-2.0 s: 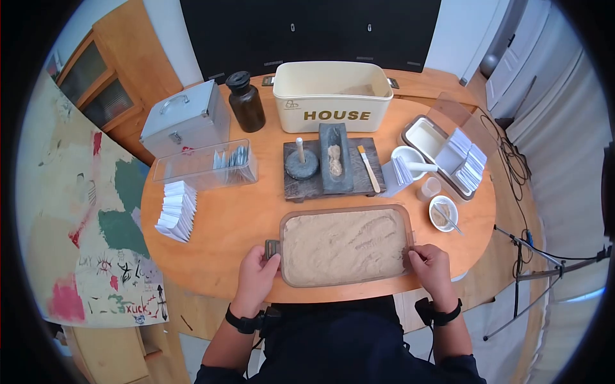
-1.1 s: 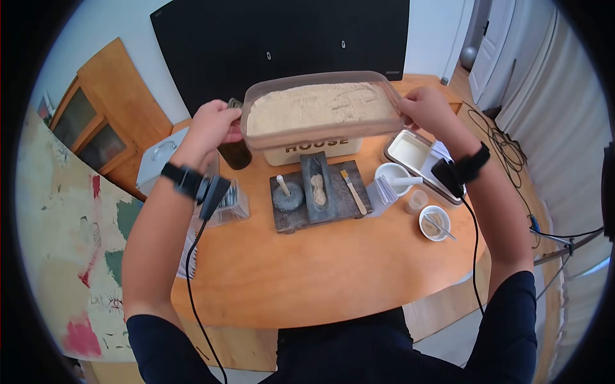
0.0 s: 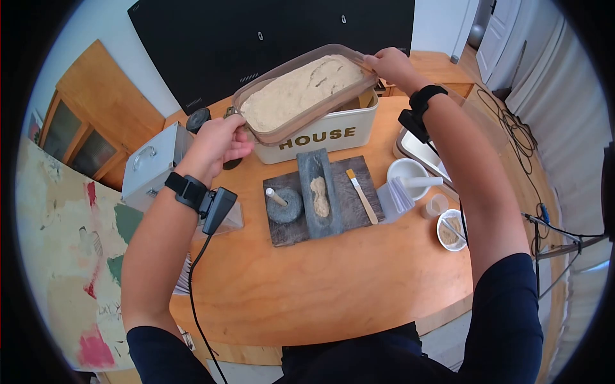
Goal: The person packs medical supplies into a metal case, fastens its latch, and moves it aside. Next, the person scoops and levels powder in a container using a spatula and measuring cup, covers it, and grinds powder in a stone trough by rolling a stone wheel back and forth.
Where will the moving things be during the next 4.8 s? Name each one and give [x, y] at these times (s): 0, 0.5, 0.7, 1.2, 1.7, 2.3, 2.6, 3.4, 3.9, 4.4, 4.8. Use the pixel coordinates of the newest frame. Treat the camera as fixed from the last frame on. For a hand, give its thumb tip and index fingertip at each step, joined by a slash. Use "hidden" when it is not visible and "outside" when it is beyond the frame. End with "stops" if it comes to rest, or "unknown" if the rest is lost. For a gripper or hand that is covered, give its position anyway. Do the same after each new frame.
small stack of white paper packets: [395, 199] [395, 199] [395, 199] [395, 199] [392, 197] [438, 162] [449, 130] [428, 126] [425, 133] stops
left hand: [243, 116]/[241, 128] [247, 217]/[248, 211] [263, 229]/[260, 215] [270, 229]/[264, 214] [272, 277]/[269, 261] [270, 302]/[270, 290] [272, 302]/[271, 290] outside outside [273, 267]/[266, 244] [277, 230]/[276, 219]
right hand: [367, 61]/[373, 67] [409, 205]/[410, 211] [393, 248]/[390, 244] [407, 228]/[416, 214] [395, 208]/[412, 200] [455, 167]/[460, 154] [462, 132]/[464, 125] [443, 118]/[439, 111] [440, 116]/[439, 107] [390, 213]/[390, 208] [382, 206]/[378, 210]

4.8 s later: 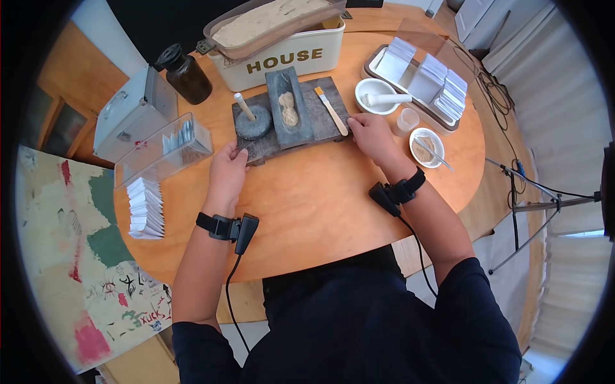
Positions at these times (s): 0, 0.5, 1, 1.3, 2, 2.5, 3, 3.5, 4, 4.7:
dark wooden board with stone trough: [289, 117] [309, 175] [297, 166] stops
stone grinding wheel with wooden axle: [253, 122] [268, 182] [270, 195] [270, 195] [270, 195] [270, 195] [253, 182] [237, 169] [217, 160] [298, 155]
left hand: [246, 148]/[245, 141] [259, 213]/[253, 199] [273, 219]/[246, 180] [271, 225]/[243, 192] [260, 199]/[231, 170] [267, 194]/[234, 158] [254, 172]/[252, 155] [206, 176]/[205, 176] [203, 167]/[211, 166] [273, 158]/[275, 155]
right hand: [351, 120]/[347, 126] [373, 180]/[369, 180] [381, 193]/[383, 184] [382, 200]/[382, 191] [364, 176]/[359, 170] [333, 174]/[332, 156] [318, 162]/[316, 148] [322, 170]/[320, 159] [297, 150]/[297, 138] [327, 152]/[327, 151]

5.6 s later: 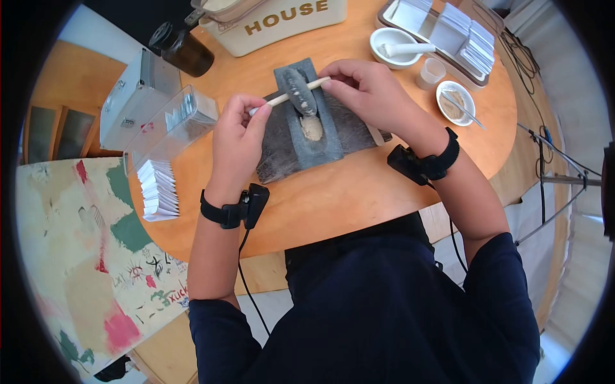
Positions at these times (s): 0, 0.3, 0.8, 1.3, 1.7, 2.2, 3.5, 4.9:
stone grinding wheel with wooden axle: [299, 92] [306, 88] [306, 93] [296, 105] [308, 117] [298, 93] [304, 106] [325, 138]
left hand: [267, 108]/[263, 107] [261, 102]/[257, 101] [262, 112]/[258, 111] [265, 114]/[264, 114] [279, 126]/[277, 126] [270, 103]/[268, 106] [277, 116]/[276, 121] [294, 148]/[292, 152]
right hand: [329, 85]/[324, 79] [329, 82]/[327, 84] [331, 87]/[326, 87] [328, 92]/[312, 93] [334, 103]/[335, 104] [330, 88]/[333, 87] [337, 96]/[339, 98] [362, 130]/[361, 127]

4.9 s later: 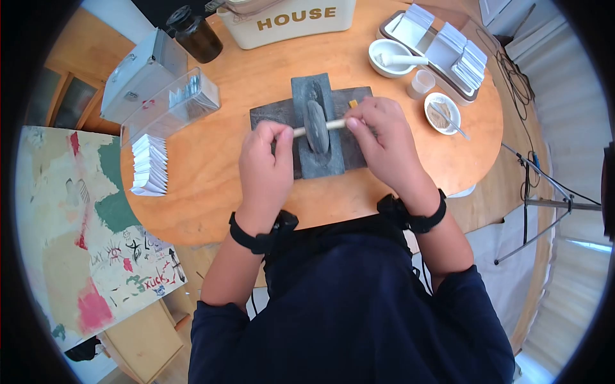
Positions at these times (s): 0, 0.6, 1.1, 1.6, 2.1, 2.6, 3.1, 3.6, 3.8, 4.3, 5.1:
stone grinding wheel with wooden axle: [317, 128] [316, 124] [319, 129] [316, 131] [319, 131] [319, 129] [320, 135] [323, 145] [318, 132] [313, 119] [319, 133]
left hand: [288, 133]/[285, 137] [290, 128]/[287, 136] [289, 129]/[288, 137] [286, 131]/[285, 142] [287, 132]/[284, 140] [287, 136]/[292, 146] [285, 141]/[297, 139] [283, 145]/[283, 148] [283, 138]/[281, 146] [283, 127]/[278, 138] [290, 138]/[286, 146]
right hand: [352, 122]/[351, 120] [351, 117]/[351, 116] [352, 121]/[350, 124] [349, 123]/[350, 122] [350, 120]/[354, 127] [345, 117]/[343, 124] [346, 118]/[340, 123] [349, 130]/[348, 132] [348, 125]/[347, 128] [341, 121]/[345, 125] [352, 123]/[352, 125]

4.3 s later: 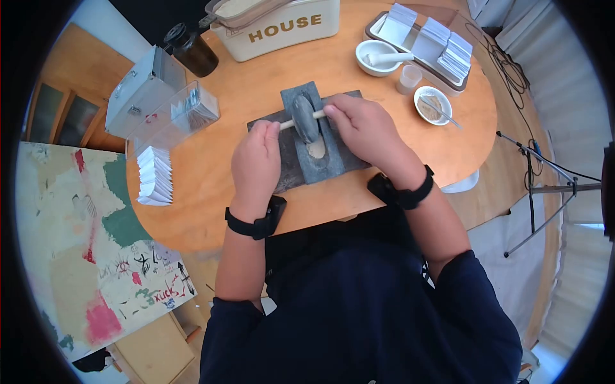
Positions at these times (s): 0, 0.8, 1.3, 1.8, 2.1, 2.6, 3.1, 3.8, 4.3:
stone grinding wheel with wooden axle: [305, 119] [311, 132] [310, 122] [315, 139] [309, 126] [315, 138] [309, 125] [308, 122] [317, 141]
left hand: [277, 129]/[274, 140] [285, 138]/[281, 147] [282, 128]/[279, 137] [281, 140]/[278, 152] [279, 132]/[275, 146] [284, 142]/[280, 154] [282, 134]/[278, 145] [277, 136]/[268, 148] [282, 143]/[273, 155]
right hand: [331, 118]/[336, 122] [341, 119]/[342, 121] [340, 111]/[341, 114] [341, 120]/[341, 125] [339, 110]/[341, 116] [344, 125]/[344, 130] [338, 121]/[342, 127] [335, 118]/[338, 124] [341, 124]/[344, 131]

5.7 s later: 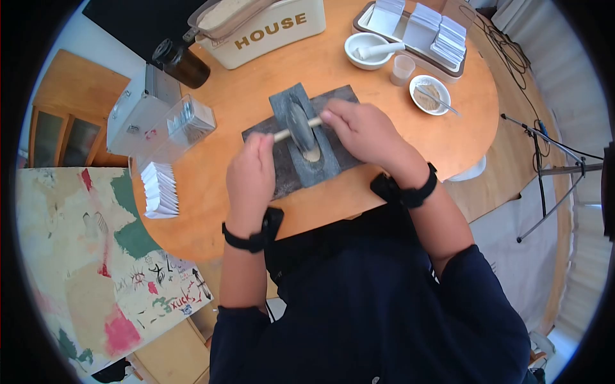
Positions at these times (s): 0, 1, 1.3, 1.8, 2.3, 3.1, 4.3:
stone grinding wheel with wooden axle: [300, 128] [300, 127] [299, 126] [301, 129] [296, 111] [300, 122] [302, 128]
left hand: [270, 139]/[267, 153] [273, 138]/[271, 149] [272, 138]/[270, 152] [275, 143]/[270, 157] [268, 118]/[264, 135] [273, 130]/[269, 144] [275, 144]/[274, 155]
right hand: [325, 118]/[330, 124] [328, 114]/[336, 122] [327, 111]/[335, 118] [327, 113]/[338, 121] [324, 96]/[332, 107] [332, 106]/[337, 114] [331, 118]/[339, 123]

